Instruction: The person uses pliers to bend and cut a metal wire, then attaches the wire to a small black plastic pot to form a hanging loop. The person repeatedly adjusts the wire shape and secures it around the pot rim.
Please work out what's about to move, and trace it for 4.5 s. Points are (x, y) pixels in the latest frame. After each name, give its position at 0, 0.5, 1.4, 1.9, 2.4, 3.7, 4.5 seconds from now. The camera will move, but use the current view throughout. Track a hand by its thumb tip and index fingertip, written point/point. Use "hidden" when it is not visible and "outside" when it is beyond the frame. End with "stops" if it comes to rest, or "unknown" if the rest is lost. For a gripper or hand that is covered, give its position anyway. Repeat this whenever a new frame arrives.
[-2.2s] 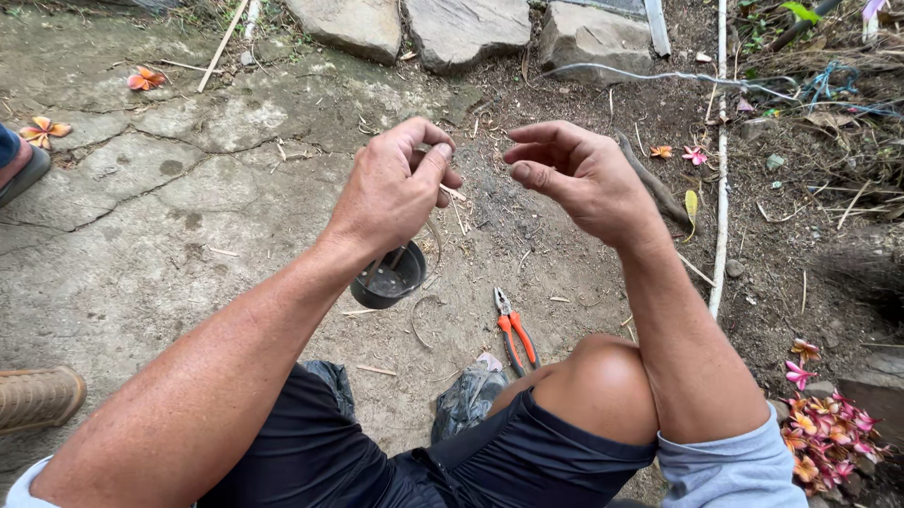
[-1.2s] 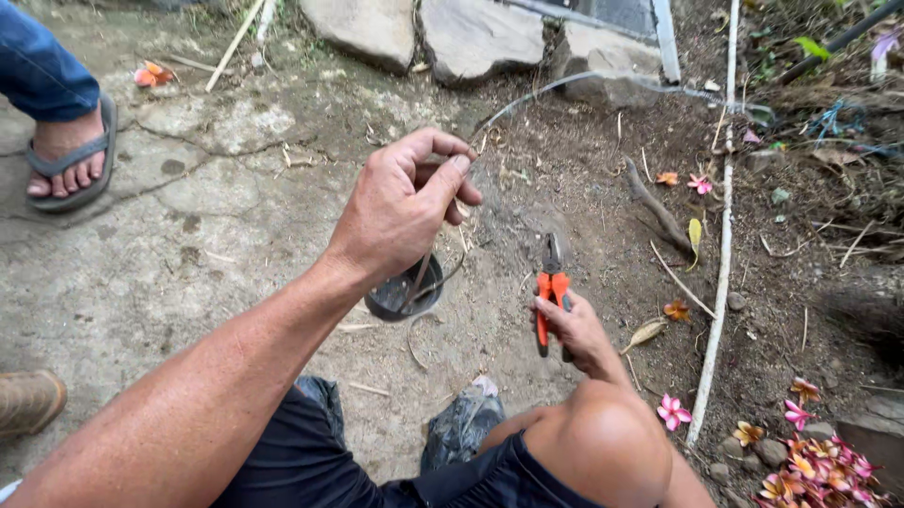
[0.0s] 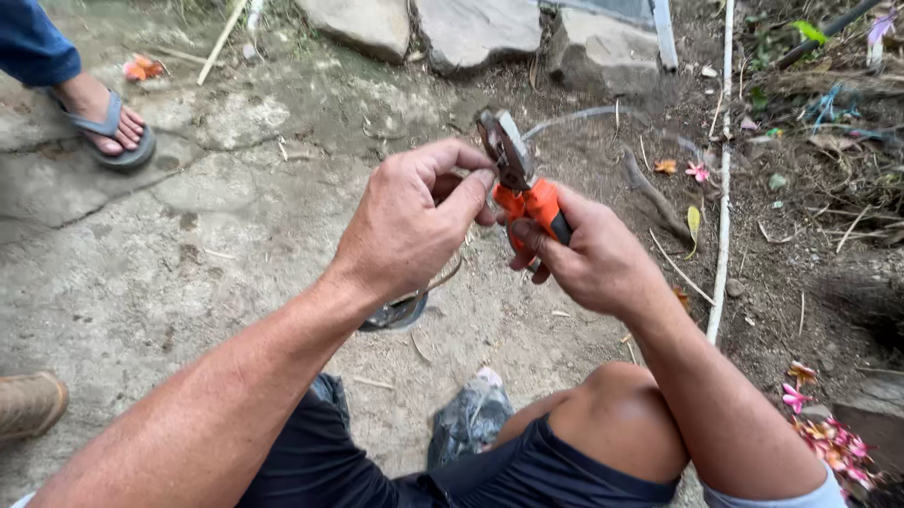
orange-handled pliers: (524, 195) (524, 196) (521, 205) (520, 206) (516, 213) (450, 254) (469, 303)
small black plastic pot with hanging straps: (397, 310) (396, 309) (392, 312) (393, 309) (393, 310) (345, 259) (334, 240)
thin metal wire: (600, 111) (602, 131) (606, 139) (597, 135) (576, 146) (438, 178) (479, 172)
left hand: (486, 176)/(500, 180) (482, 184)/(497, 184) (479, 191)/(494, 192) (482, 188)/(497, 189) (475, 194)/(485, 194) (440, 223)/(442, 228) (427, 211)/(428, 220)
right hand: (518, 226)/(508, 215) (518, 231)/(521, 215) (515, 240)/(520, 227) (512, 242)/(521, 226) (492, 268)/(501, 245) (433, 268)/(433, 268) (467, 319)/(467, 299)

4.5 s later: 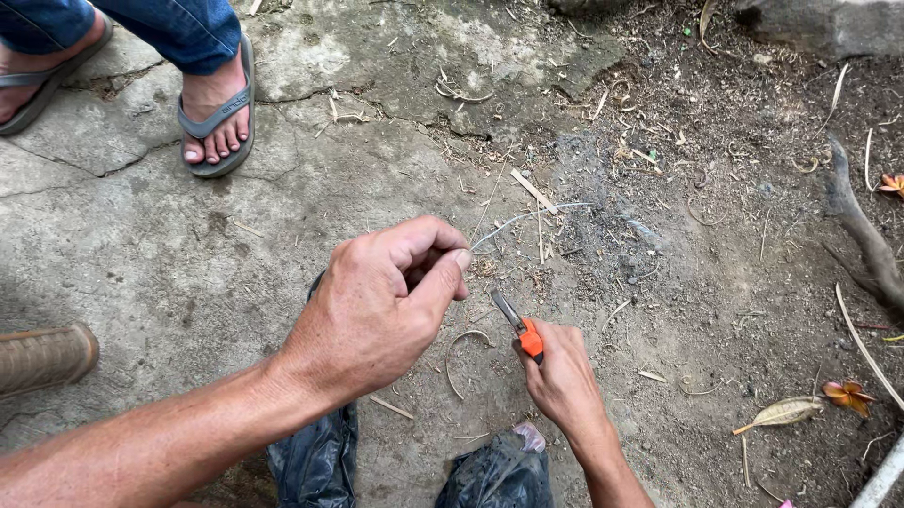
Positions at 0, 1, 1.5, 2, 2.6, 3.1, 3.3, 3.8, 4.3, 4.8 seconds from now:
orange-handled pliers: (527, 334) (505, 391) (505, 391) (505, 391) (505, 391) (528, 356) (533, 349) (508, 307) (488, 294) (496, 297)
small black plastic pot with hanging straps: (316, 286) (269, 327) (289, 298) (279, 310) (322, 332) (351, 347) (358, 362) (375, 384) (382, 385) (394, 398)
thin metal wire: (558, 207) (471, 280) (462, 265) (453, 267) (457, 245) (463, 150) (540, 143) (575, 159) (583, 167) (595, 201)
left hand: (461, 259)/(464, 267) (455, 304)/(454, 291) (448, 289)/(446, 282) (445, 295)/(444, 279) (414, 278)/(426, 277) (374, 243)/(393, 232) (396, 241)/(417, 232) (426, 268)/(443, 258) (439, 275)/(460, 269) (452, 296)/(469, 292)
right hand: (521, 353)/(527, 326) (499, 292)/(499, 272) (472, 278)/(480, 261) (473, 292)/(458, 258) (511, 286)/(511, 272) (532, 399)/(531, 336) (532, 380)/(542, 337) (477, 318)/(486, 297) (460, 314)/(464, 281) (460, 313)/(464, 291)

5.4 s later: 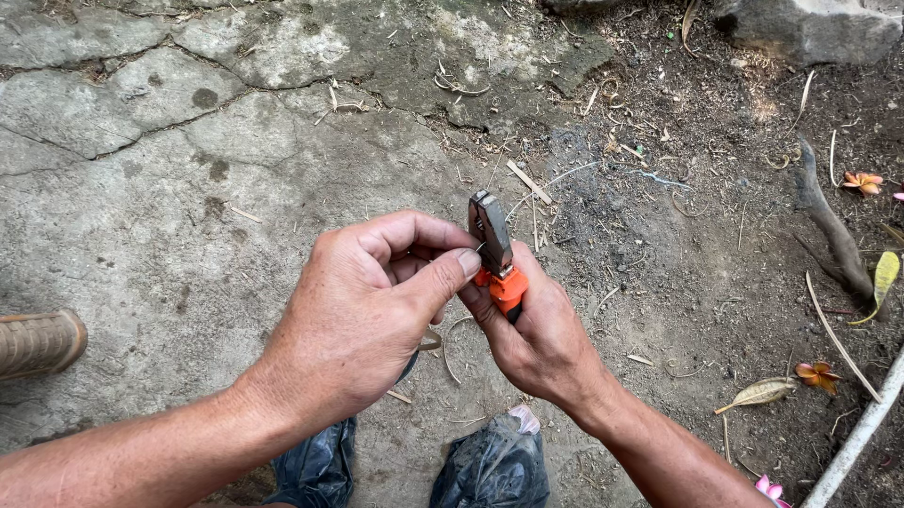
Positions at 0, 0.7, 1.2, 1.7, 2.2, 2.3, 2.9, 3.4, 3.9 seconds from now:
orange-handled pliers: (500, 277) (483, 274) (478, 276) (489, 283) (495, 275) (493, 274) (493, 274) (493, 272) (475, 278)
small black plastic pot with hanging straps: (410, 364) (392, 374) (404, 364) (415, 355) (409, 349) (410, 356) (417, 352) (417, 352) (405, 351)
thin metal wire: (586, 167) (569, 174) (528, 192) (577, 186) (589, 163) (591, 163) (599, 173) (597, 169) (535, 174)
left hand: (469, 262)/(481, 262) (451, 253)/(457, 257) (447, 255)/(456, 259) (457, 258)/(466, 264) (452, 247)/(464, 251) (457, 250)/(468, 254) (461, 258)/(469, 262) (460, 258)/(470, 262) (443, 258)/(451, 257)
right hand: (462, 292)/(472, 267) (450, 303)/(465, 293) (439, 283)/(450, 263) (454, 292)/(453, 274) (464, 290)/(465, 271) (459, 288)/(459, 271) (451, 286)/(450, 259) (451, 281)/(451, 257) (433, 295)/(431, 263)

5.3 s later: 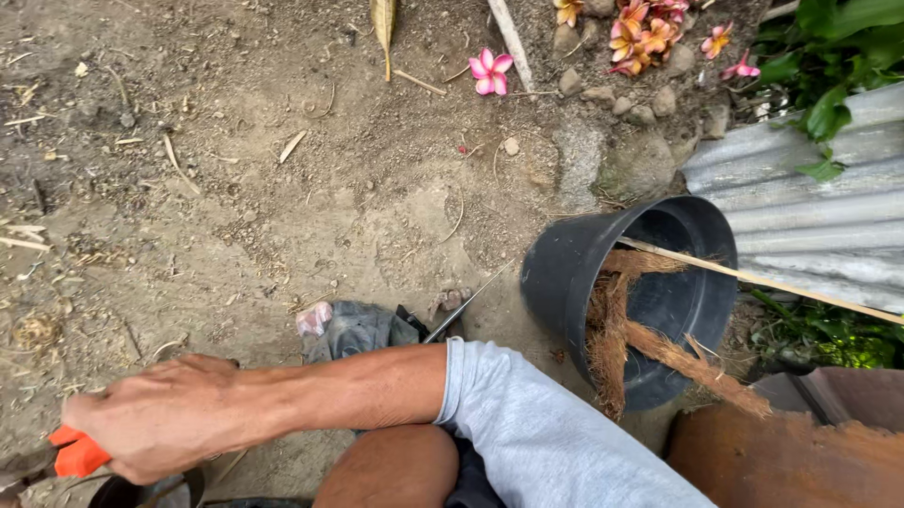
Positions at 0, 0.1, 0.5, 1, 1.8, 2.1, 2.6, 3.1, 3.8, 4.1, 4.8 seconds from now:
orange-handled pliers: (78, 452) (71, 456) (140, 412) (174, 372) (210, 342) (214, 319) hidden hidden hidden (96, 458) (96, 458)
small black plastic pot with hanging straps: (131, 506) (136, 501) (156, 498) (164, 480) outside outside outside outside outside outside outside
thin metal wire: (1, 338) (10, 337) hidden hidden (48, 376) outside hidden hidden hidden outside outside
right hand: (125, 451)/(102, 429) (119, 466)/(92, 445) (124, 471)/(171, 449) (167, 407)/(182, 371) (220, 363)/(191, 348) (218, 344)/(177, 314) outside outside outside outside outside

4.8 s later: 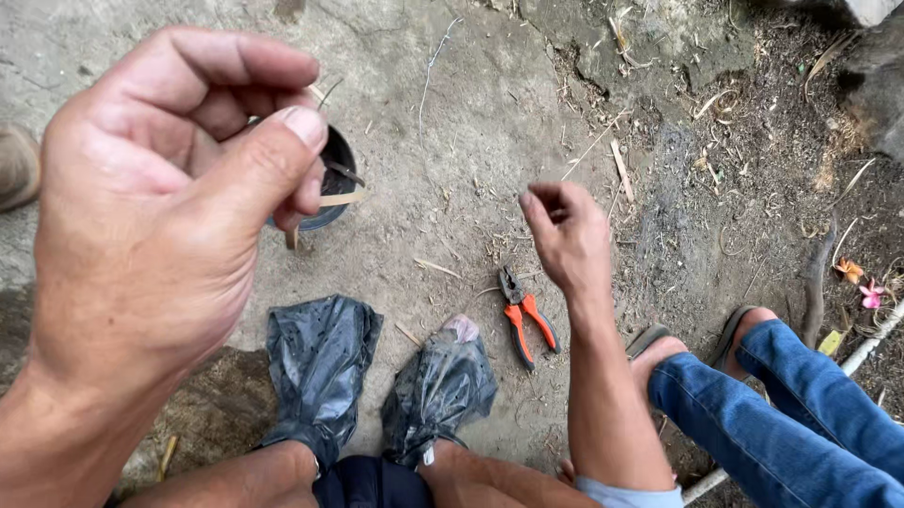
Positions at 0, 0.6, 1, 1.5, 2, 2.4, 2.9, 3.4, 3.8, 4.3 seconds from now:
orange-handled pliers: (520, 308) (522, 308) (553, 273) (513, 242) (511, 247) (512, 250) (522, 258) (516, 289) (502, 299) (530, 244)
small black plastic pot with hanging straps: (325, 181) (343, 213) hidden hidden hidden (291, 193) (348, 168) (361, 165) (368, 157) (377, 157)
left hand: (305, 119)/(305, 76) (336, 150)/(340, 116) (372, 177)/(382, 138) (415, 200)/(423, 160) (428, 205)/(430, 159) (435, 208)/(435, 165) (450, 214)/(462, 201) (454, 225)/(463, 213) (447, 231)/(454, 221) (424, 212)/(438, 197)
right hand: (522, 196)/(531, 189) (507, 330)/(535, 288) (537, 296)/(536, 255) (500, 264)/(513, 211) (501, 259)/(526, 208) (501, 269)/(526, 217) (500, 275)/(524, 240) (489, 328)/(487, 312) (488, 349)/(467, 330) (517, 255)/(543, 199)

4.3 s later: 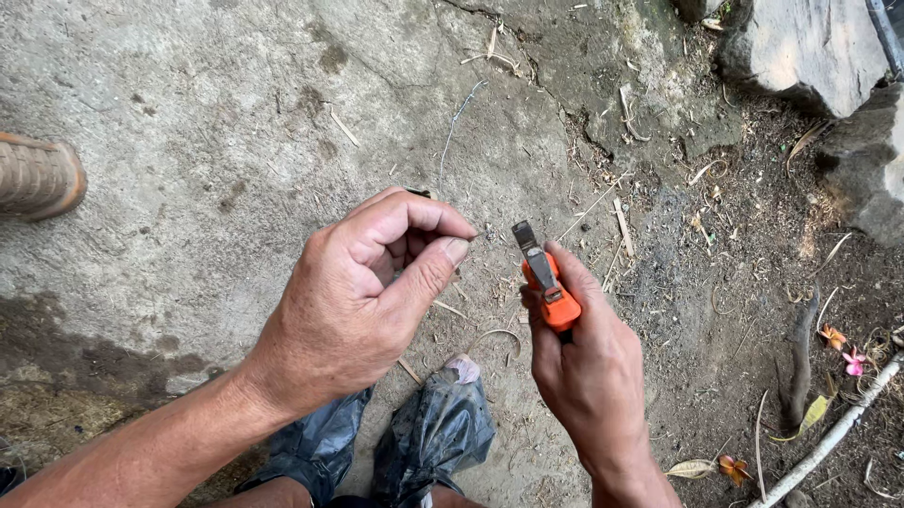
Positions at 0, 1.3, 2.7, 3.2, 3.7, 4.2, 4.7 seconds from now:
orange-handled pliers: (549, 291) (606, 272) (658, 243) (678, 221) (681, 242) (669, 250) (659, 255)
small black plastic pot with hanging straps: (415, 200) (373, 236) (474, 303) (459, 357) (455, 412) (456, 428) (448, 406)
left hand: (455, 254)/(467, 241) (525, 304)/(521, 266) (508, 267)/(530, 259) (573, 307)/(596, 285) (595, 344)/(609, 332) (593, 340)/(601, 338) (583, 337)/(593, 326)
right hand: (530, 299)/(557, 248) (612, 272)/(644, 212) (646, 211)/(695, 175) (649, 173)/(724, 143) (644, 181)/(735, 175) (641, 185)/(716, 187) (636, 190)/(695, 195)

